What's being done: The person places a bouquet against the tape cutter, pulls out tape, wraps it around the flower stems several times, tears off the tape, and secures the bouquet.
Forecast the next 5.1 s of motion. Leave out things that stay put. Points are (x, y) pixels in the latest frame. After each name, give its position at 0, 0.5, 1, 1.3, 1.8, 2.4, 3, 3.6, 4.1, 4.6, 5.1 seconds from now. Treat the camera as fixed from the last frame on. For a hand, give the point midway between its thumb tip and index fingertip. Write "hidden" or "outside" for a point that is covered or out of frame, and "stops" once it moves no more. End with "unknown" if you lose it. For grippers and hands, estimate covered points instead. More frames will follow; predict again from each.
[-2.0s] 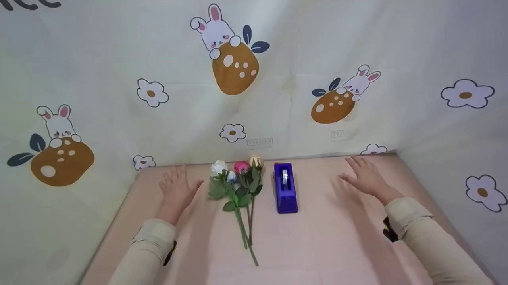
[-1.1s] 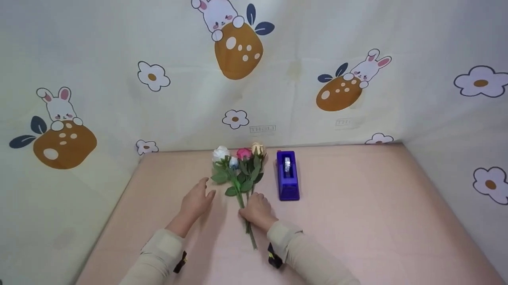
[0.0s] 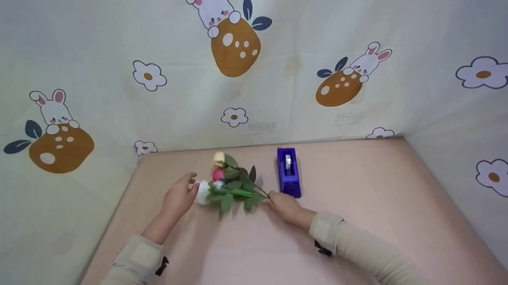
bouquet of artificial roses: (237, 188) (255, 212) (265, 212) (266, 212) (271, 211) stops
left hand: (194, 181) (247, 177) (281, 178) stops
right hand: (264, 203) (288, 214) (292, 209) (290, 212) (291, 211) (297, 181) (290, 179) (293, 178) (301, 204) (304, 223) (302, 222)

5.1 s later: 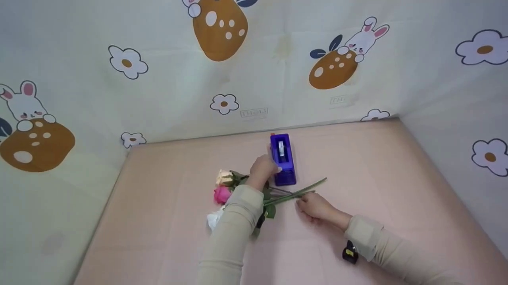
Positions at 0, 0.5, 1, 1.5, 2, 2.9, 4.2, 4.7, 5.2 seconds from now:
bouquet of artificial roses: (267, 200) (266, 200) (266, 200) (266, 201) (266, 200) (266, 201) (239, 185) stops
left hand: (273, 169) (273, 170) (273, 170) (274, 170) (273, 169) (273, 168) (283, 203) (273, 183) (270, 185)

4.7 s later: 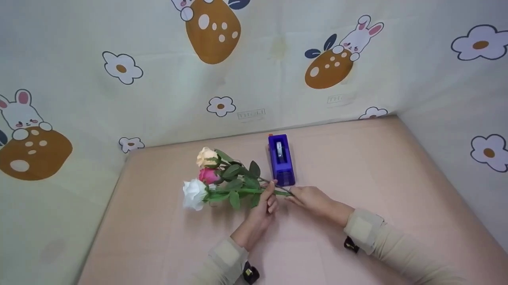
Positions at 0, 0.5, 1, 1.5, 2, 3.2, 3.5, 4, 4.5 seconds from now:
left hand: (271, 184) (268, 187) (269, 190) (276, 187) (278, 192) (285, 190) (283, 190) (268, 186) (265, 183)

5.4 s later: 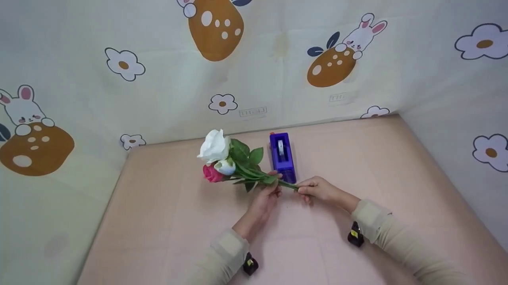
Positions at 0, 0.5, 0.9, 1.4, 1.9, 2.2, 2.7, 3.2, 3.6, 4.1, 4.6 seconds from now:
bouquet of artificial roses: (243, 165) (239, 181) (237, 179) (236, 174) (238, 172) (238, 175) (240, 171) (239, 170) (240, 171) (239, 175) (239, 178)
right hand: (293, 194) (292, 192) (292, 189) (295, 191) (291, 188) (292, 186) (290, 187) (289, 186) (289, 182) stops

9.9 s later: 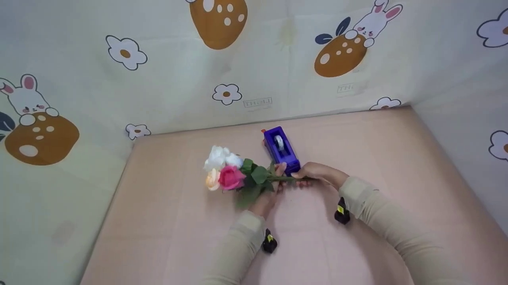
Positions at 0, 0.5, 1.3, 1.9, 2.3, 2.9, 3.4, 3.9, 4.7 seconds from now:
bouquet of artificial roses: (249, 174) (248, 179) (238, 168) (235, 163) (237, 153) (242, 142) (241, 145) (242, 151) (240, 155)
right hand: (290, 182) (295, 181) (291, 166) (290, 167) (288, 172) (288, 177) (288, 168) (286, 173) (283, 178)

